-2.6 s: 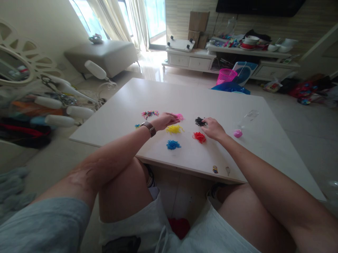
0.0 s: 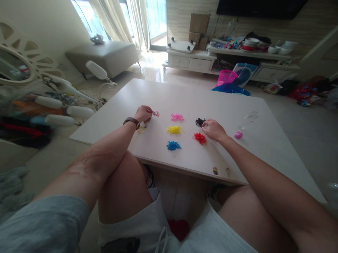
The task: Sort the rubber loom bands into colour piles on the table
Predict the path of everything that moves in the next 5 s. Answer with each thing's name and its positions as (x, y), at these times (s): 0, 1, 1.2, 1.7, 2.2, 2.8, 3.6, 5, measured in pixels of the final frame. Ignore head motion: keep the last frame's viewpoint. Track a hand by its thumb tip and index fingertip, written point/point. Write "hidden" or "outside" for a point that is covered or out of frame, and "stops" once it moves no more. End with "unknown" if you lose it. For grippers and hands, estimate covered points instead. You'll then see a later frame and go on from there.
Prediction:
left hand: (152, 117)/(153, 114) (153, 115)/(153, 113) (153, 114)/(153, 113) (155, 119)/(155, 116) (155, 119)/(156, 116) (158, 116)/(157, 113) (175, 125)/(175, 121) (180, 140)/(182, 138)
right hand: (204, 128)/(202, 128) (203, 128)/(202, 129) (203, 128)/(202, 129) (203, 128)/(202, 130) (203, 128)/(202, 130) (203, 128)/(201, 130) (196, 128)/(195, 129) (190, 131)/(190, 133)

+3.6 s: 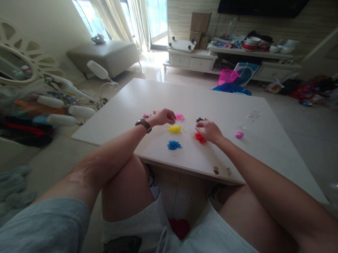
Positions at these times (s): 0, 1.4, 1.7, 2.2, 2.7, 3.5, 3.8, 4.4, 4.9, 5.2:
blue loom band: hidden (184, 137) (177, 142) hidden hidden hidden hidden hidden hidden hidden
left hand: (176, 125)/(175, 121) (181, 140)/(183, 137) (175, 144)/(179, 142) (174, 143)/(178, 141) (184, 138)/(185, 133) (186, 133)/(186, 130) (186, 134)/(186, 132) (186, 134)/(186, 132) stops
right hand: (197, 128)/(196, 129) (191, 131)/(191, 133) (191, 131)/(191, 133) (191, 131)/(191, 134) (186, 138)/(187, 139) (189, 132)/(190, 137) (189, 132)/(190, 137) (190, 132)/(191, 137) (190, 132)/(189, 135) (191, 131)/(190, 134)

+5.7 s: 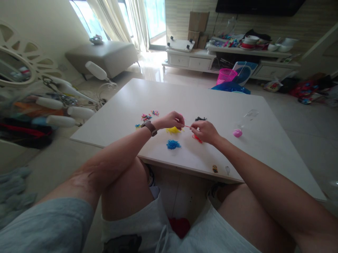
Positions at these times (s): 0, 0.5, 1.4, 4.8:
red loom band: (188, 126) (189, 128) (202, 133) hidden
pink loom band: (185, 126) (187, 127) (175, 116) hidden
left hand: (184, 127)/(183, 127) (187, 129)/(186, 128) (178, 117)/(174, 117) unknown
right hand: (192, 128)/(191, 131) (192, 128)/(191, 132) (203, 134)/(202, 135) (204, 134)/(202, 135)

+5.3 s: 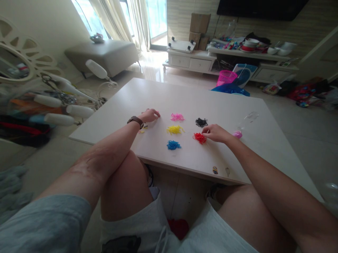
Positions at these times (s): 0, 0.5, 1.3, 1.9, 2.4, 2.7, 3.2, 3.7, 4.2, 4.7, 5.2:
small tangle of mixed loom bands: (158, 117) (159, 115) (161, 116) (161, 117) (172, 124) (184, 129) (191, 129) (192, 127) (193, 128) (189, 128) (191, 130)
red loom band: hidden hidden hidden hidden hidden hidden hidden hidden (195, 127) (203, 132) hidden
left hand: (158, 120)/(161, 118) (159, 118)/(159, 116) (161, 117)/(162, 116) (160, 119)/(162, 117) (174, 126)/(173, 123) (186, 131)/(185, 127) (193, 130)/(192, 127) (194, 126)/(192, 125) (193, 130)/(194, 126) (192, 129)/(190, 126) (193, 130)/(191, 128)
right hand: (203, 136)/(202, 136) (203, 135)/(202, 136) (203, 136)/(202, 137) (203, 136)/(202, 136) (201, 136)/(200, 137) (193, 134)/(193, 136) (190, 131)/(190, 133) (192, 129)/(194, 129) (192, 126)/(196, 128) (204, 133)/(204, 134) (193, 132)/(195, 130)

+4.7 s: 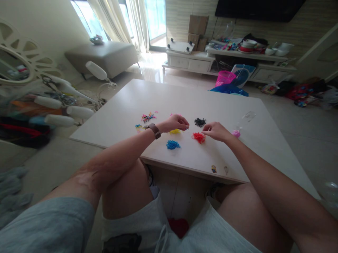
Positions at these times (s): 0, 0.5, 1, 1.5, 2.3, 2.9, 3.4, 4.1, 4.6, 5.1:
small tangle of mixed loom bands: (188, 127) (190, 129) (191, 129) (191, 128) (189, 129) (185, 128) (171, 125) (178, 139) hidden hidden
left hand: (191, 129)/(189, 126) (192, 130)/(190, 128) (193, 129)/(190, 128) (193, 129)/(191, 128) (192, 129)/(190, 128) (185, 127)/(185, 127) (170, 126)/(171, 126) (178, 143)/(180, 138) (178, 142)/(179, 140) (176, 138)/(178, 135)
right hand: (203, 132)/(203, 133) (192, 132)/(194, 130) (191, 131)/(192, 130) (194, 128)/(192, 130) (195, 127)/(194, 129) (192, 127)/(191, 130) (194, 127)/(194, 130) (194, 128)/(195, 131) stops

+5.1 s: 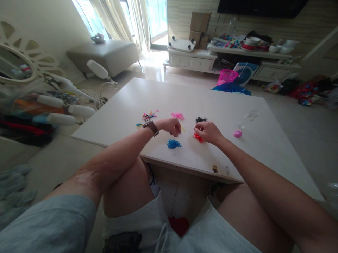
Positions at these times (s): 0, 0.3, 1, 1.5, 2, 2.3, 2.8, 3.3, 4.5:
pink loom band: hidden hidden hidden hidden hidden hidden hidden (142, 129) (167, 117)
left hand: (177, 138)/(179, 134) (158, 120)/(155, 118) (147, 127)/(146, 126) (140, 130)/(139, 128) (144, 128)/(142, 126) (157, 124)/(155, 122) (144, 128)/(146, 126) (140, 132)/(143, 129) (166, 118)/(167, 117)

